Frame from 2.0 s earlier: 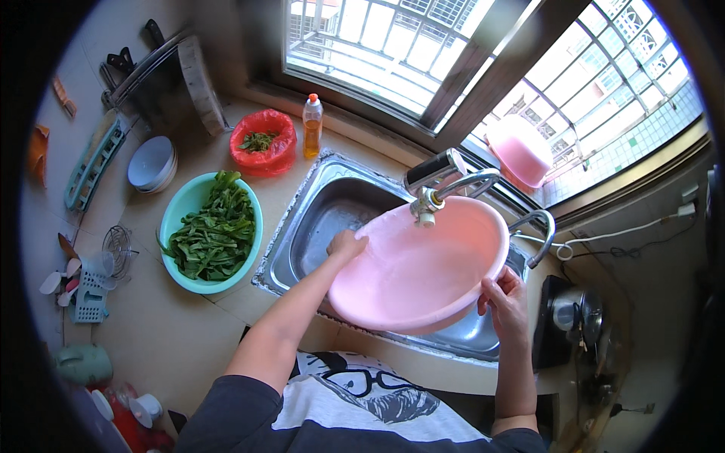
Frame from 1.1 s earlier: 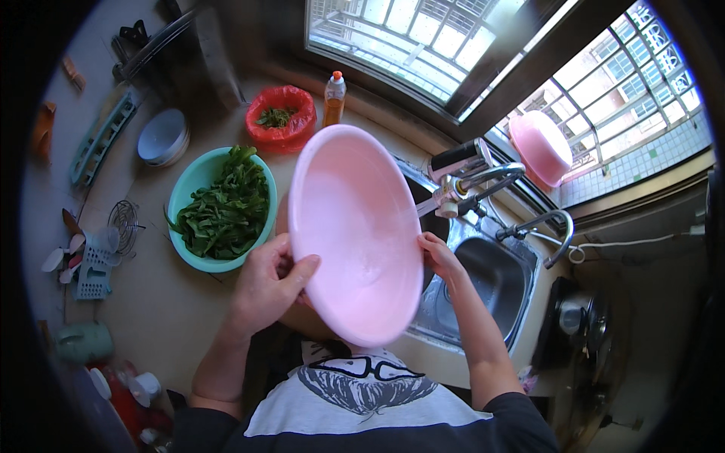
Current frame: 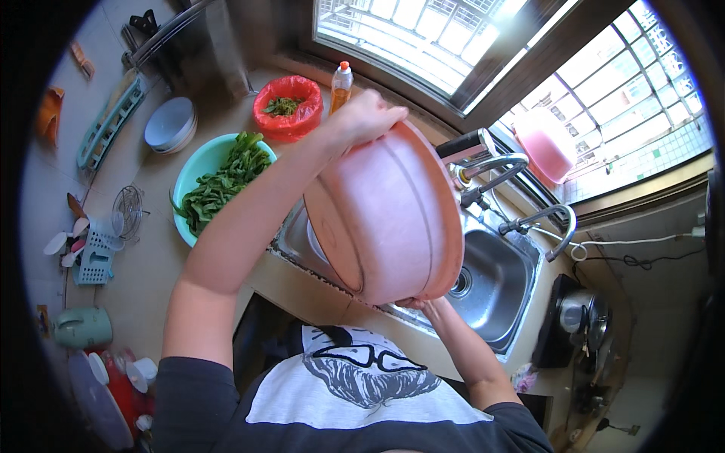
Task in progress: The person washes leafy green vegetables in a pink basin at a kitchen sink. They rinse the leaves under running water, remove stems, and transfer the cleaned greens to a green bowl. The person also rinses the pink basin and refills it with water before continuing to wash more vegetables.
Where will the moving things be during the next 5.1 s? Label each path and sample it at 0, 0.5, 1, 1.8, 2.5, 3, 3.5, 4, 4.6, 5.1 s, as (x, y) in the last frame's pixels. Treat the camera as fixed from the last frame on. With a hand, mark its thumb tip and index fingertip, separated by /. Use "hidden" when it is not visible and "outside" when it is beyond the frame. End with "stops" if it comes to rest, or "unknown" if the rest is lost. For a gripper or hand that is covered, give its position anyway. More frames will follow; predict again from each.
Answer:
large pink plastic basin: (385, 213) (388, 215) (381, 221) (384, 227) (405, 258) (497, 332) (510, 302) (510, 313) (426, 276) (377, 220)
left hand: (404, 115)/(387, 132) (417, 110)/(402, 130) (309, 215)/(303, 202) (313, 211)/(312, 201) (330, 248)/(331, 236) (421, 315)/(423, 309) (446, 300)/(451, 303) (447, 307)/(454, 318) (337, 257)/(342, 252) (312, 218)/(300, 215)
right hand: (407, 261)/(394, 273) (400, 267)/(392, 262) (433, 255)/(459, 246) (440, 255)/(448, 257) (503, 220)/(496, 210) (573, 332)/(558, 323) (578, 264)/(562, 266) (588, 280)/(567, 280) (520, 283)/(513, 271) (443, 245)/(446, 237)

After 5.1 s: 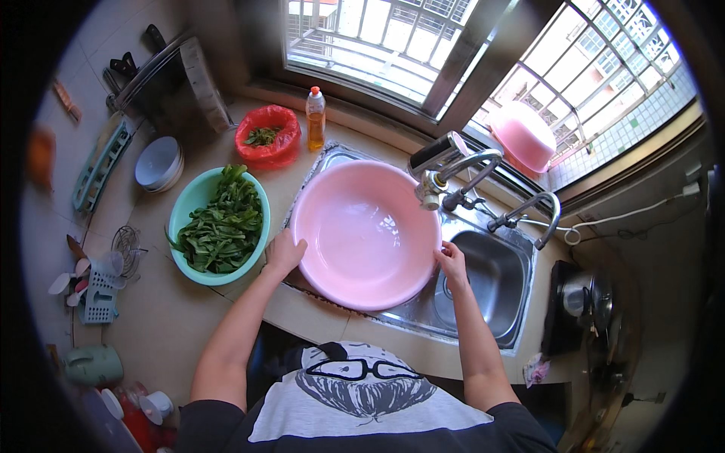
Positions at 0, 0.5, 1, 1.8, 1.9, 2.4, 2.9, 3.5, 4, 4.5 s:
left hand: (303, 240)/(291, 239) (315, 236)/(294, 238) (321, 274)/(312, 264) (226, 236)/(219, 201) (219, 224)/(214, 204) (241, 259)/(214, 198) (225, 233)/(211, 204) (210, 227)/(211, 215) (201, 224)/(215, 218) (214, 233)/(217, 215)
right hand: (434, 250)/(436, 242) (432, 258)/(439, 252) (471, 218)/(479, 203) (446, 280)/(448, 274) (448, 288)/(449, 282) (450, 298)/(450, 294) (436, 301)/(434, 296) (283, 257)/(280, 248) (217, 215)/(218, 213) (226, 217)/(230, 209)

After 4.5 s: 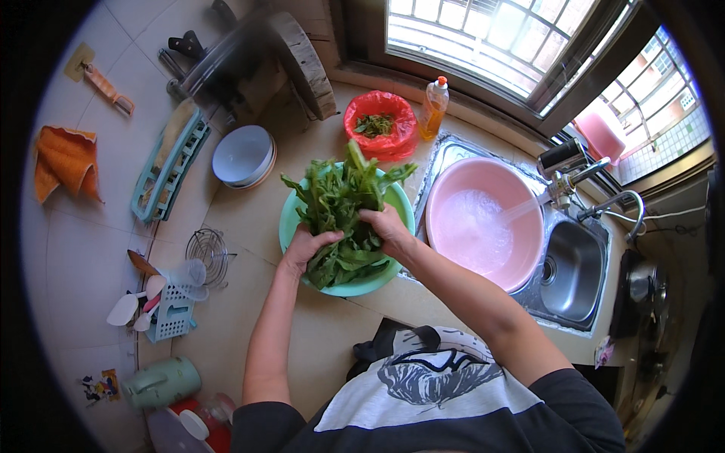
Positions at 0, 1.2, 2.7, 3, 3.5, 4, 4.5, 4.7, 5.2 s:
bunch of leafy greens: (346, 215) (476, 238) (485, 239) (480, 238) (478, 243) (475, 244) (475, 243) (475, 243) (480, 250)
left hand: (339, 233)/(333, 212) (389, 230)/(386, 199) (481, 265)/(481, 247) (479, 264)/(476, 258) (454, 242)/(449, 241) (447, 179)/(445, 182) (358, 127)/(351, 115) (358, 117)/(349, 107) (511, 195)/(514, 196)
right hand: (354, 215)/(352, 205) (493, 220)/(490, 218) (501, 227)/(502, 219) (480, 258)/(481, 253) (483, 261)/(478, 244) (484, 260)/(475, 244) (483, 261)/(476, 246) (483, 261)/(476, 246) (503, 208)/(500, 200)

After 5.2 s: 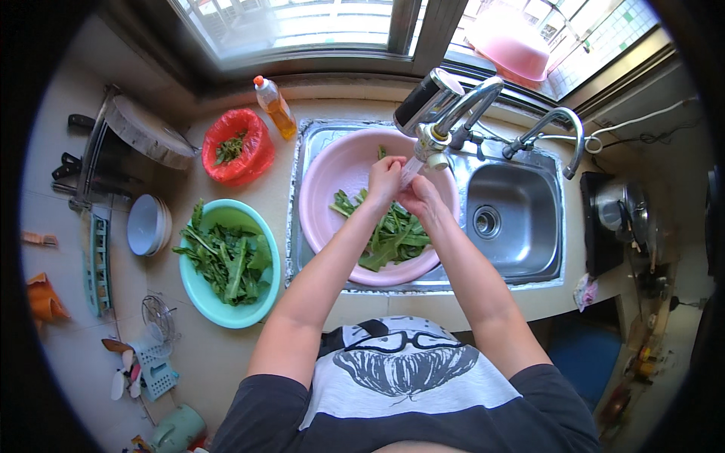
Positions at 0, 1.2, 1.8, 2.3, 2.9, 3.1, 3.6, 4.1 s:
bunch of leafy greens: (387, 230) (380, 224) (388, 226) (376, 213) (382, 210) (387, 212) (385, 211) (376, 222)
left hand: (399, 161)/(405, 160) (387, 216)/(392, 213) (371, 238)/(379, 246) (362, 202)/(347, 198) (380, 206)/(375, 204) (386, 192)/(388, 189) (404, 209)/(406, 207) (386, 255)/(390, 250)
right hand: (400, 175)/(395, 168) (386, 180)/(386, 185) (393, 169)/(402, 173) (379, 167)/(381, 164) (513, 150)/(503, 153) (428, 174)/(425, 174) (445, 158)/(444, 160) (402, 204)/(409, 200)

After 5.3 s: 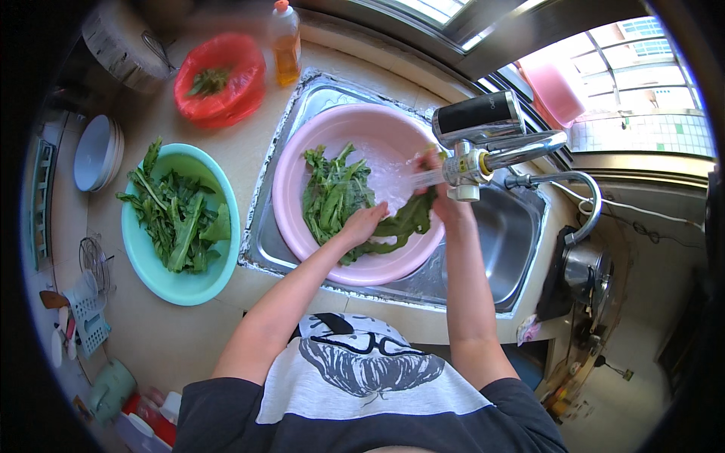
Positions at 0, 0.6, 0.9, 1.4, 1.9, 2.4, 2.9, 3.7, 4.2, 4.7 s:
left hand: (385, 205)/(387, 217) (383, 218)/(373, 216) (393, 225)/(387, 219) (352, 213)/(357, 205) (382, 202)/(379, 187) (395, 223)/(391, 217) (344, 190)/(317, 173) (336, 193)/(315, 190) (328, 190)/(322, 182) (326, 180)/(319, 183)
right hand: (434, 151)/(423, 160) (396, 187)/(397, 187) (391, 185)/(388, 187) (367, 194)/(372, 188) (408, 200)/(404, 194) (396, 204)/(399, 196) (375, 195)/(381, 188) (374, 190)/(388, 181) (370, 164)/(379, 154) (376, 184)/(379, 181)

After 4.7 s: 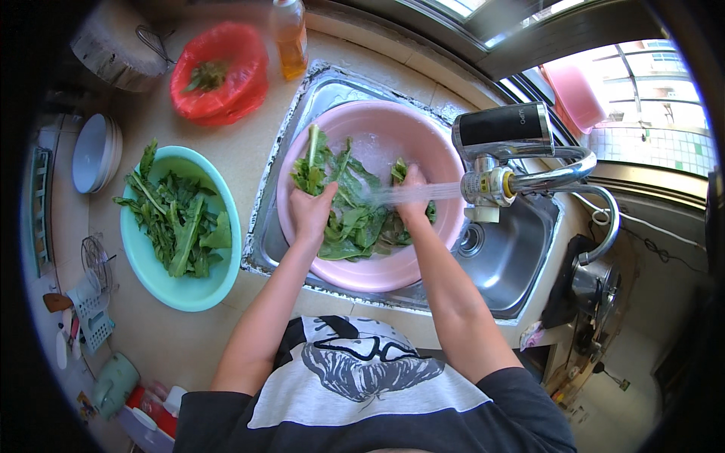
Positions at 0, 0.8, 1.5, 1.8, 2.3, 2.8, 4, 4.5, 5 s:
bunch of leafy greens: (353, 204) (380, 216) (362, 209) (362, 209) (362, 208) (370, 210) (377, 211) (436, 224) (369, 203)
left hand: (334, 180)/(327, 183) (353, 193)/(334, 184) (351, 188)/(344, 180) (350, 187)/(345, 180) (358, 190)/(352, 179) (368, 194)/(370, 189) (327, 170)/(335, 169) (363, 178)/(346, 164) (364, 167)/(339, 136)
right hand: (386, 183)/(390, 180) (515, 200)/(513, 202) (387, 189)/(390, 179) (373, 214)/(374, 194) (370, 168)/(381, 156) (374, 170)/(374, 164) (468, 193)/(458, 177) (556, 237)/(558, 217) (391, 164)/(415, 144)

